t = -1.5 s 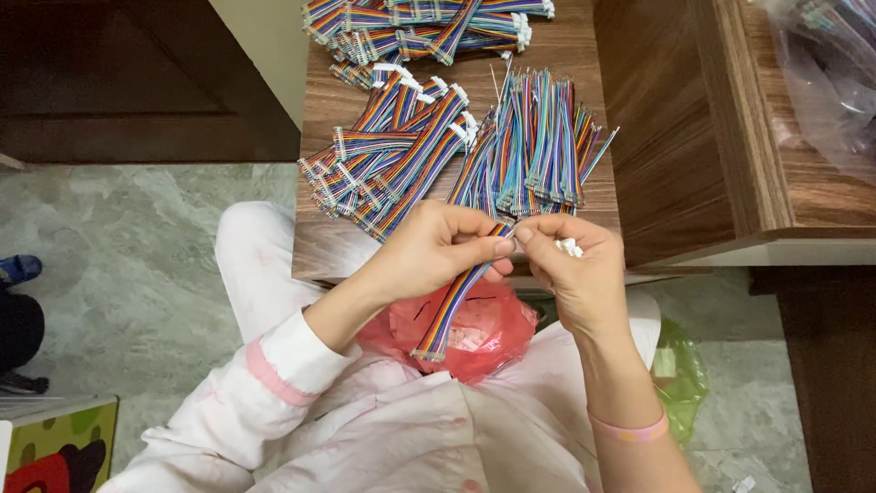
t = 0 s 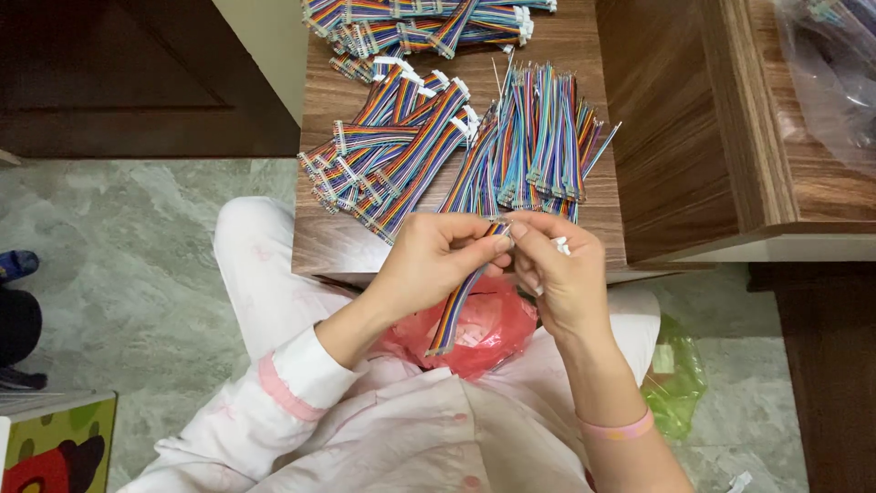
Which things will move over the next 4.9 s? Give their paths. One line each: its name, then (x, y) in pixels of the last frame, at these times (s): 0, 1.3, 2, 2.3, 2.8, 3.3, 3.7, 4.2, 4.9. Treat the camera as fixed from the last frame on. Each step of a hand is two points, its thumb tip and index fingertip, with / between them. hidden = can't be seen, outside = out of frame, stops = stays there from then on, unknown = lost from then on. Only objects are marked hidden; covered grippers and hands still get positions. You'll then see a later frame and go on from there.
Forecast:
rainbow ribbon cable: (458, 289) (450, 294) (435, 272) (436, 277) (438, 277) (411, 271) (408, 260) stops
handful of white plastic connectors: (558, 249) (559, 246) (531, 249) (527, 248) (527, 260) (535, 259) (541, 257) (546, 257) (548, 259)
left hand: (504, 243)/(512, 245) (505, 256)/(507, 254) (491, 235)/(497, 232) (494, 245)/(499, 243) (499, 246)/(505, 242) (477, 266)/(483, 263) stops
right hand: (514, 226)/(510, 216) (514, 227)/(503, 225) (538, 217)/(504, 202) (514, 219)/(507, 206) (508, 220)/(499, 213) (505, 257)/(496, 243) (509, 261)/(496, 237) stops

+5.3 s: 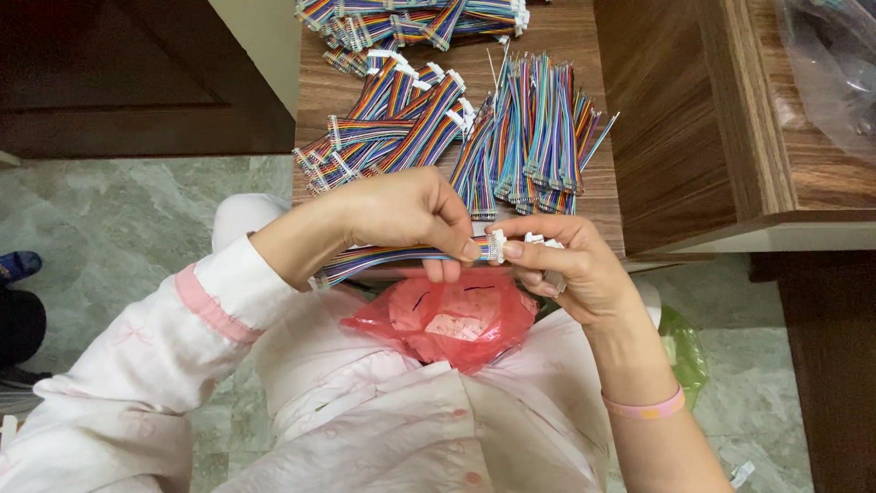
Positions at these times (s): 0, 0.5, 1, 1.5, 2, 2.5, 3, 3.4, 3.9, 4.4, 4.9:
rainbow ribbon cable: (401, 253) (402, 255) (405, 259) (398, 266) (407, 265) (481, 242) (482, 240) (468, 248) (410, 190) (419, 171) (419, 171)
rainbow ribbon cable: hidden hidden hidden hidden hidden hidden hidden hidden hidden (568, 203) (545, 171)
handful of white plastic connectors: (545, 249) (536, 242) (536, 245) (532, 246) (532, 248) (532, 243) (534, 246) (533, 251) (569, 259) (599, 253) (558, 271)
left hand: (473, 259)/(473, 262) (468, 255)/(469, 258) (474, 258)/(474, 261) (474, 257)/(475, 265) (469, 247)/(471, 265) (485, 243)/(478, 259) (483, 241)/(473, 252) (472, 229)/(466, 240) (455, 108)/(451, 57) (579, 177)/(573, 170) (535, 194)/(552, 199)
right hand: (507, 254)/(497, 232) (505, 249)/(497, 234) (504, 253)/(496, 241) (498, 252)/(496, 242) (495, 254)/(495, 240) (497, 249)/(499, 235) (498, 247)/(501, 236) (498, 252)/(498, 243) (576, 205)/(547, 220) (624, 201)/(587, 206) (545, 222)/(535, 227)

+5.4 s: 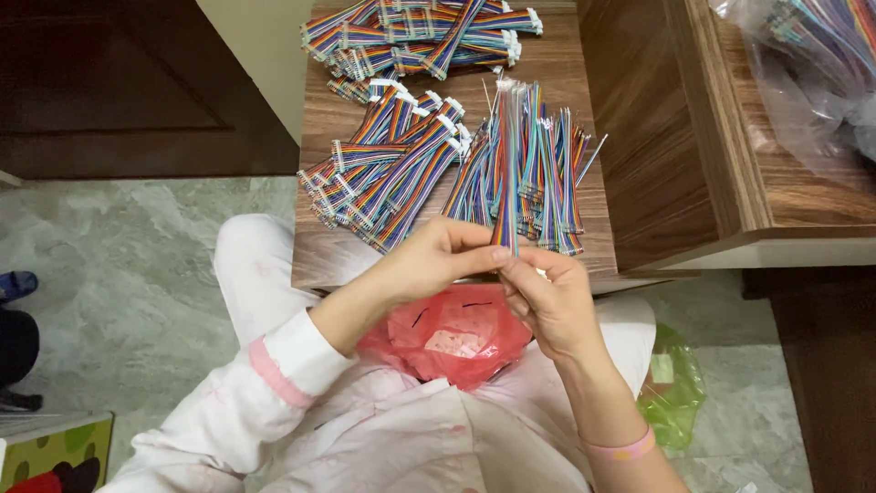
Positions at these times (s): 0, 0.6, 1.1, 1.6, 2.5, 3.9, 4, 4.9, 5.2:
rainbow ribbon cable: (508, 175) (488, 199) (459, 299) (455, 300) (453, 307) (433, 290) (431, 294) (425, 299) (406, 290)
handful of white plastic connectors: (541, 288) (527, 290) (569, 256) (561, 256) (554, 259) (523, 280) (521, 281) (529, 299) (534, 295)
left hand: (511, 261)/(516, 268) (511, 226)/(512, 239) (515, 266)/(517, 264) (504, 271)/(509, 266) (506, 274)/(509, 272) (479, 259)/(489, 258) (482, 266)/(491, 266) (483, 286)/(491, 285) (467, 286)/(472, 289)
right hand: (503, 260)/(496, 261) (489, 283)/(486, 288) (529, 236)/(520, 237) (517, 241)/(505, 240) (513, 242)/(502, 243) (513, 251)/(490, 232) (506, 253)/(488, 234) (496, 276)/(483, 264) (497, 277)/(485, 262)

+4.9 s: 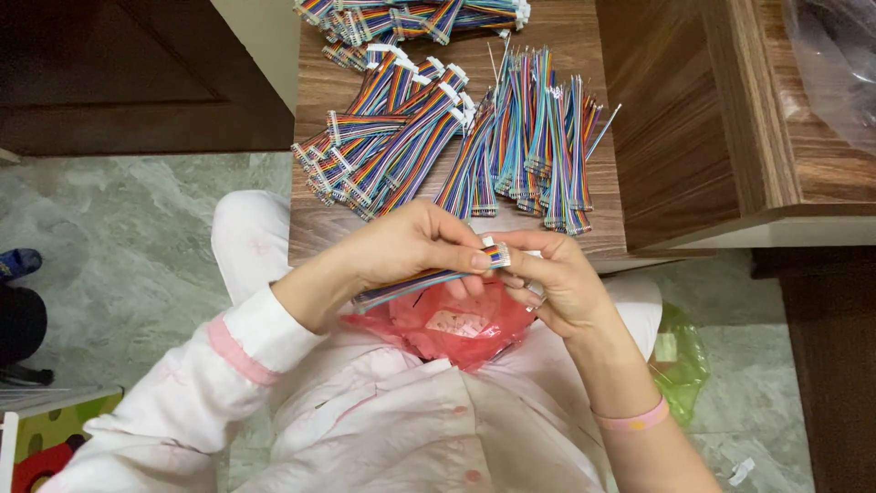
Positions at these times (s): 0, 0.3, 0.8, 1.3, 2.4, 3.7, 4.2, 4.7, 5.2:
rainbow ribbon cable: (426, 278) (405, 269) (405, 269) (403, 273) (414, 271) (415, 164) stops
rainbow ribbon cable: hidden hidden hidden hidden hidden (575, 156) (594, 159) (563, 137) (485, 179)
handful of white plastic connectors: (534, 278) (539, 274) (539, 272) (530, 260) (523, 265) (599, 240) (613, 218) (547, 284) (536, 283)
left hand: (486, 265)/(495, 264) (469, 265)/(474, 268) (469, 268)/(471, 272) (468, 271)/(468, 274) (462, 264)/(462, 282) (517, 173)/(523, 152) (555, 213)/(556, 206) (545, 226)/(541, 245) (507, 188)/(511, 199)
right hand: (500, 255)/(486, 242) (501, 255)/(489, 239) (499, 265)/(488, 245) (495, 264)/(489, 252) (481, 260)/(482, 247) (571, 211)/(590, 194) (613, 190)/(606, 197) (534, 239)/(529, 245) (496, 267)/(495, 269)

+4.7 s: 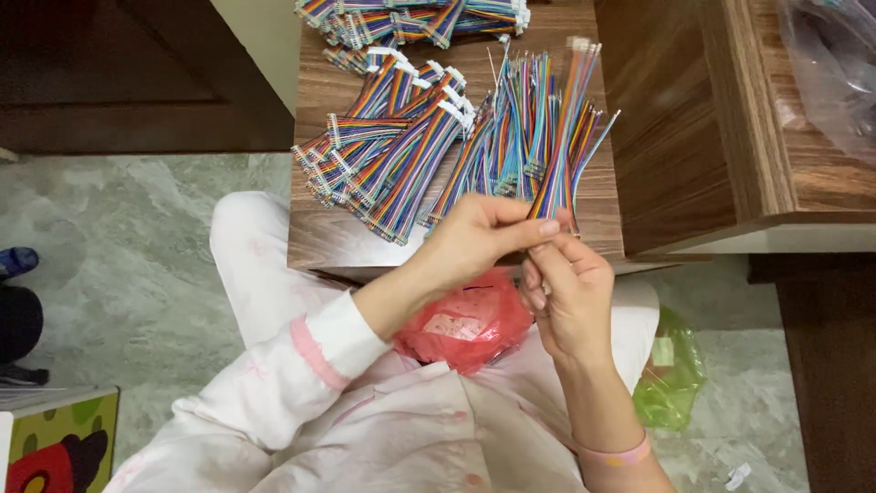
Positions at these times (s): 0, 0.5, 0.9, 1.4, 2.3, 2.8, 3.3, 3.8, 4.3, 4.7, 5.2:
rainbow ribbon cable: (563, 141) (484, 182) (473, 209) (467, 298) (457, 296) (451, 305) (448, 288) (448, 286) (439, 286) (437, 292) (434, 296)
handful of white plastic connectors: (546, 288) (534, 286) (534, 299) (567, 244) (558, 250) (544, 257) (546, 255) (537, 278) (530, 287) (524, 288) (519, 288)
left hand: (544, 230)/(540, 248) (507, 192)/(510, 202) (472, 136)/(480, 144) (521, 261)/(526, 259) (504, 268)/(505, 264) (501, 273)/(503, 268) (499, 251)/(503, 250) (495, 247)/(498, 250) (491, 254)/(494, 253) (489, 264)/(494, 261) (484, 267)/(490, 264)
right hand: (533, 242)/(528, 248) (495, 270)/(494, 272) (492, 284)/(487, 284) (528, 224)/(518, 221) (515, 235)/(503, 235) (503, 247)/(487, 242) (515, 227)/(514, 267) (532, 222)/(494, 228) (517, 255)/(487, 224) (503, 246)/(492, 247) (517, 261)/(479, 229)

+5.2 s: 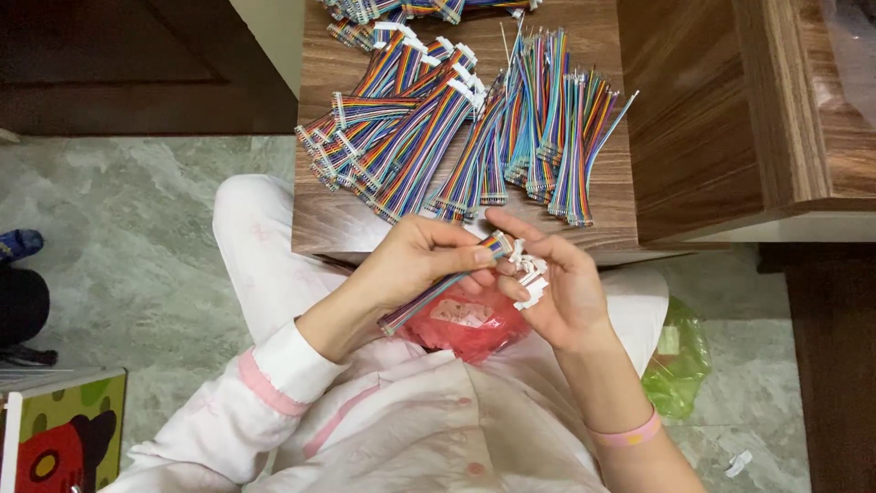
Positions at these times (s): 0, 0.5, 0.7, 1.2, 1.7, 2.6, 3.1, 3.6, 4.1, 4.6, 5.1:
rainbow ribbon cable: (442, 283) (441, 287) (430, 287) (420, 276) (416, 273) (419, 274) (426, 274) (426, 279) (432, 279) (420, 280) (413, 275)
handful of white plastic connectors: (528, 277) (536, 290) (548, 287) (553, 292) (552, 276) (553, 294) (545, 292) (543, 293) (533, 305) (553, 296) (550, 286)
left hand: (493, 255)/(499, 251) (493, 270)/(502, 265) (482, 279)/(491, 274) (483, 278)/(490, 277) (479, 274)/(483, 273) (486, 275)/(490, 275) (489, 262)/(495, 258) (485, 268)/(491, 264) (490, 261)/(496, 258) (484, 280)/(489, 277) (482, 277)/(484, 275)
right hand: (527, 249)/(488, 216) (502, 263)/(489, 241) (510, 267)/(496, 253) (518, 272)/(503, 250) (513, 270)/(504, 251) (518, 263)/(503, 238) (517, 251)/(504, 241) (527, 237)/(503, 230) (502, 264)/(487, 241) (516, 268)/(498, 242) (513, 274)/(500, 247)

